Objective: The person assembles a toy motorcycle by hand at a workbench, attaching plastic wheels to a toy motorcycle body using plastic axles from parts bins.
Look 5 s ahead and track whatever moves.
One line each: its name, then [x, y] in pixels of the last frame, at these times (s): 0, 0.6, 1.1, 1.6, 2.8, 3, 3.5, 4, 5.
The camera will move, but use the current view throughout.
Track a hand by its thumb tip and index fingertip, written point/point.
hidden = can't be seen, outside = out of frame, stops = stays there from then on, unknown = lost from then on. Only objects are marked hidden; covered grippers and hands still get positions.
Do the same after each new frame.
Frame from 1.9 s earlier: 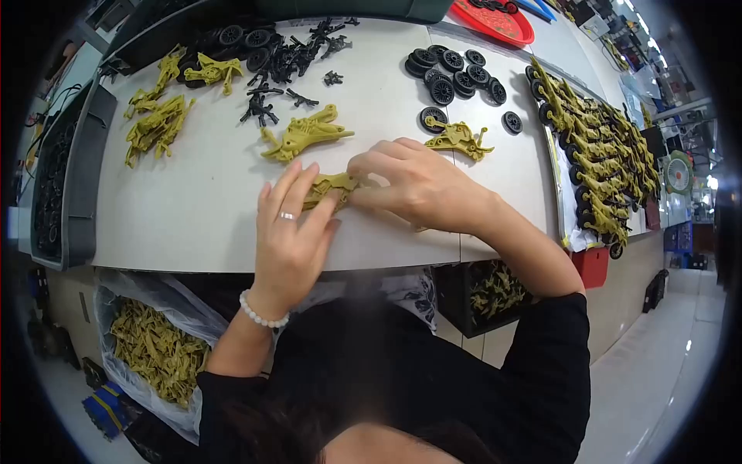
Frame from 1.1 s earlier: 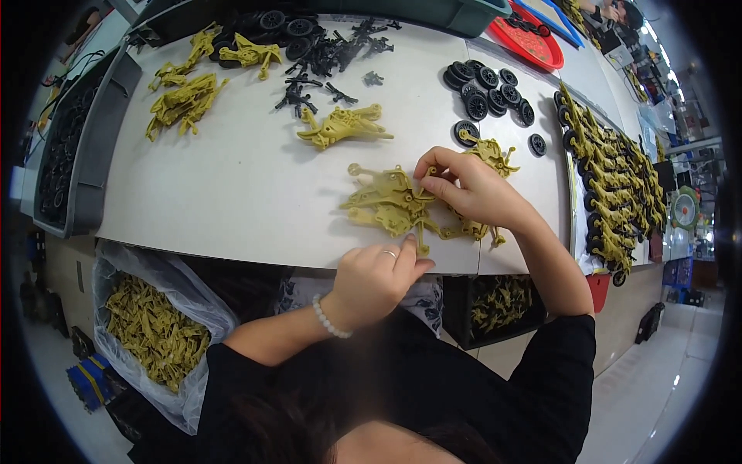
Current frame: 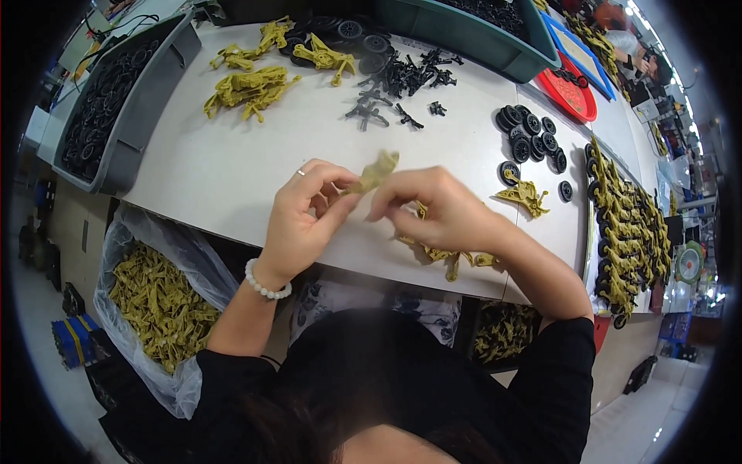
yellow motorcycle body half: [371, 179] [328, 199] [325, 205] [334, 215] stops
yellow motorcycle body half: [378, 169] [332, 188] [333, 191] [365, 170] stops
yellow motorcycle body half: hidden hidden hidden hidden [263, 174] [261, 175] [262, 193] [272, 189] [272, 189]
yellow motorcycle body half: hidden hidden hidden hidden [267, 162] [262, 162] [258, 151] [286, 152] [286, 152]
yellow motorcycle body half: [325, 59] [325, 59] [325, 59] [325, 59] [325, 59] [325, 59] [325, 59] [322, 57] [191, 174]
yellow motorcycle body half: [330, 55] [330, 55] [330, 55] [330, 55] [330, 55] [330, 55] [330, 55] [326, 51] [188, 168]
left hand: [351, 199]/[353, 181] [342, 240]/[341, 224] [369, 237]/[365, 234] [339, 217]/[324, 204] [249, 196]/[238, 193] [297, 206]/[280, 195] [296, 215]/[283, 218] [286, 191]/[258, 161] [224, 180]/[212, 176]
right hand: [393, 218]/[380, 216] [385, 211]/[369, 205] [377, 199]/[369, 197] [378, 126]/[371, 120] [314, 178]/[310, 167] [301, 179]/[291, 176] [287, 154]/[278, 153] [358, 72]/[343, 72] [234, 173]/[223, 169]

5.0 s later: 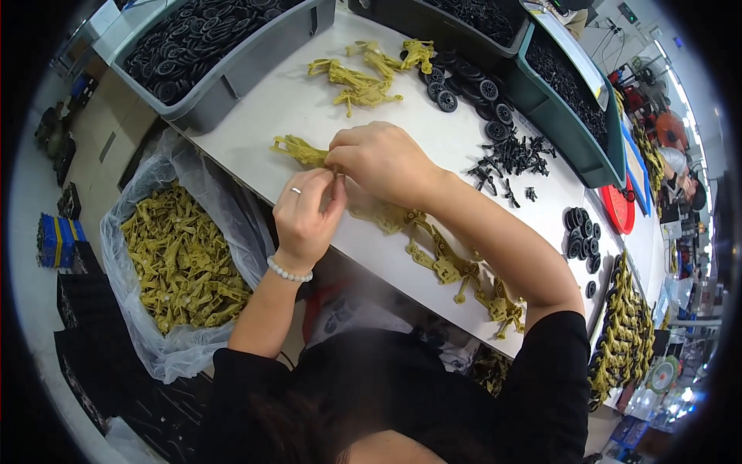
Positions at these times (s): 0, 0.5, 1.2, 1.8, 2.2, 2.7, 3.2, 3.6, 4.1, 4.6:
yellow motorcycle body half: [305, 154] [295, 155] [320, 156] [319, 166] stops
yellow motorcycle body half: [306, 147] [297, 148] [333, 110] [348, 125] [343, 128] stops
yellow motorcycle body half: [504, 310] [504, 310] [504, 310] [504, 310] [504, 310] [504, 310] [504, 310] [504, 310] [547, 330] [543, 329]
left hand: [336, 177]/[331, 170] [333, 179]/[324, 177] [334, 200]/[327, 193] [332, 197]/[328, 192] [333, 206]/[327, 193] [481, 344]/[512, 305] [466, 325]/[491, 283] [497, 341]/[522, 317] [521, 332]/[533, 321] [517, 332]/[529, 320]
right hand: [347, 174]/[336, 164] [337, 142]/[331, 136] [351, 101]/[351, 106] [365, 122]/[365, 123] [523, 177]/[518, 168] [572, 292]/[573, 286] [516, 183]/[522, 174] [572, 261]/[570, 247] [532, 351]/[539, 340] [528, 349]/[533, 342]

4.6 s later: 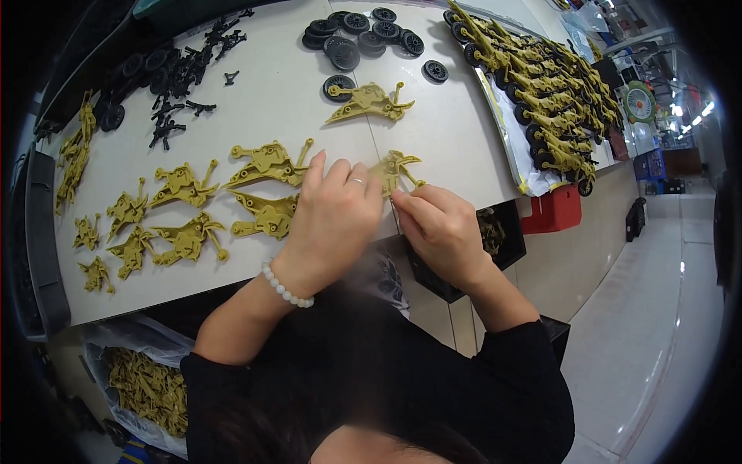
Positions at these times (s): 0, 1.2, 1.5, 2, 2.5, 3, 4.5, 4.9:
yellow motorcycle body half: [271, 216] [271, 216] [271, 216] [297, 214] [300, 211] [289, 212] [278, 225] [278, 225]
yellow motorcycle body half: [188, 239] [188, 239] [188, 239] [188, 239] [188, 239] [188, 239] [188, 239] [205, 234]
small black kickstand: [231, 78] [241, 70] [249, 79] [312, 232] [304, 237] stops
small black kickstand: hidden hidden hidden hidden hidden hidden [252, 65] [234, 223]
left hand: [367, 203]/[369, 177] [259, 243]/[263, 202] [273, 244]/[274, 210] [282, 243]/[281, 210] [294, 242]/[287, 212] [301, 247]/[280, 208] [206, 259]/[200, 234] [217, 260]/[206, 233]
right hand: [401, 208]/[395, 197] [240, 74]/[246, 56] [253, 90]/[250, 77] [326, 234]/[317, 224] [325, 238]/[310, 236] [269, 136]/[271, 123] [250, 52]/[245, 45] [254, 221]/[238, 211]

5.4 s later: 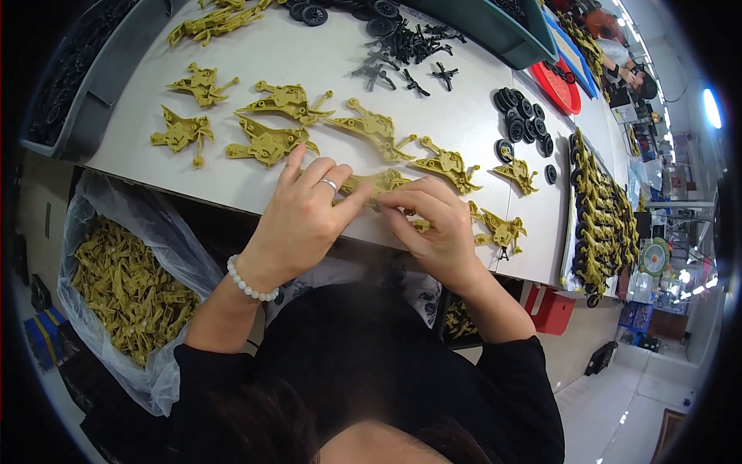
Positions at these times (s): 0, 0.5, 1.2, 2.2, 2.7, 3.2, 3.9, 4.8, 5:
yellow motorcycle body half: [377, 187] [377, 188] [376, 187] [359, 196] stops
yellow motorcycle body half: [269, 143] [269, 143] [269, 143] [269, 143] [282, 151] [282, 151] [282, 148] [276, 158] [276, 158]
small black kickstand: [381, 205] [387, 204] hidden [377, 221] stops
small black kickstand: hidden hidden hidden [444, 47] [336, 146] [292, 168] hidden [291, 183] [291, 183]
left hand: [344, 210]/[363, 183] [342, 209]/[362, 183] [348, 210]/[359, 184] [253, 189]/[251, 145] [261, 174]/[269, 149] [269, 178]/[279, 150] [262, 181]/[275, 154] [170, 172]/[169, 130] [173, 166]/[177, 124]
right hand: [390, 209]/[384, 198] [400, 209]/[392, 194] [388, 220]/[379, 212] [443, 51]/[452, 48] [343, 146]/[335, 133] [304, 166]/[298, 159] [297, 176]/[298, 173] [470, 49]/[474, 48] [475, 42]/[476, 38]

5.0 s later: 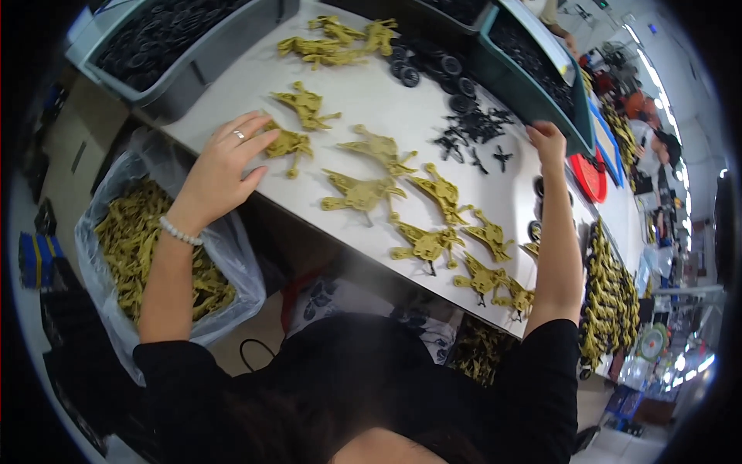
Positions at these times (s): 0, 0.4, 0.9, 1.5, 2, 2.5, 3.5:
yellow motorcycle body half: [286, 143] [286, 147] [288, 157] [282, 157] [283, 161] [273, 153] [296, 159]
small black kickstand: [527, 126] [443, 143] [313, 154] hidden hidden hidden [275, 178]
left hand: [254, 168]/[270, 132] [257, 158]/[275, 137] [281, 177]/[289, 149] [285, 174]/[293, 153] [282, 170]/[287, 153] [276, 170]/[286, 152] [450, 279]/[480, 271]
right hand: [525, 126]/[527, 122] [454, 136]/[446, 123] [326, 164]/[322, 154] [297, 173]/[297, 171] [303, 171]/[298, 164] [296, 181]/[281, 165] [485, 163]/[480, 144]

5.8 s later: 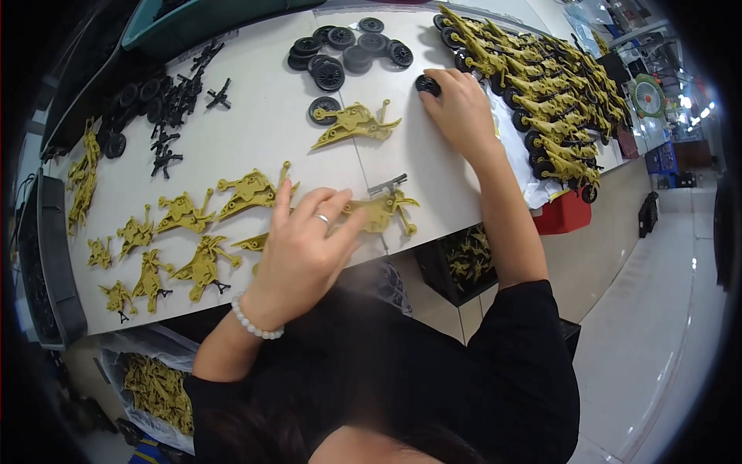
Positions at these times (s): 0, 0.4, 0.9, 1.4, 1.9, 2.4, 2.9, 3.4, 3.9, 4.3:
yellow motorcycle body half: [356, 123] [356, 123] [356, 123] [356, 123] [356, 123] [356, 123] [355, 124] [361, 157] [360, 192] [379, 194]
black spoked wheel: [428, 86] [411, 185] [411, 230] [407, 226] [410, 219] stops
black spoked wheel: [328, 75] [328, 75] [323, 67] [342, 235] [346, 227] [347, 225] [344, 227] [344, 227] hidden hidden
left hand: [343, 238]/[354, 209] [305, 95]/[313, 73] [318, 74]/[307, 61] [335, 252]/[345, 219] [340, 247]/[347, 211] [342, 250]/[345, 215] [342, 253]/[338, 213] [349, 210]/[330, 154] [372, 224]/[365, 165] [343, 200]/[367, 185]
right hand: [421, 95]/[426, 70] [420, 201]/[410, 153] [421, 243]/[401, 206] [417, 240]/[401, 207] [422, 234]/[403, 202] [424, 232]/[408, 197] [381, 131]/[388, 95] [397, 159]/[387, 120] [383, 208]/[381, 175] [409, 182]/[424, 180]

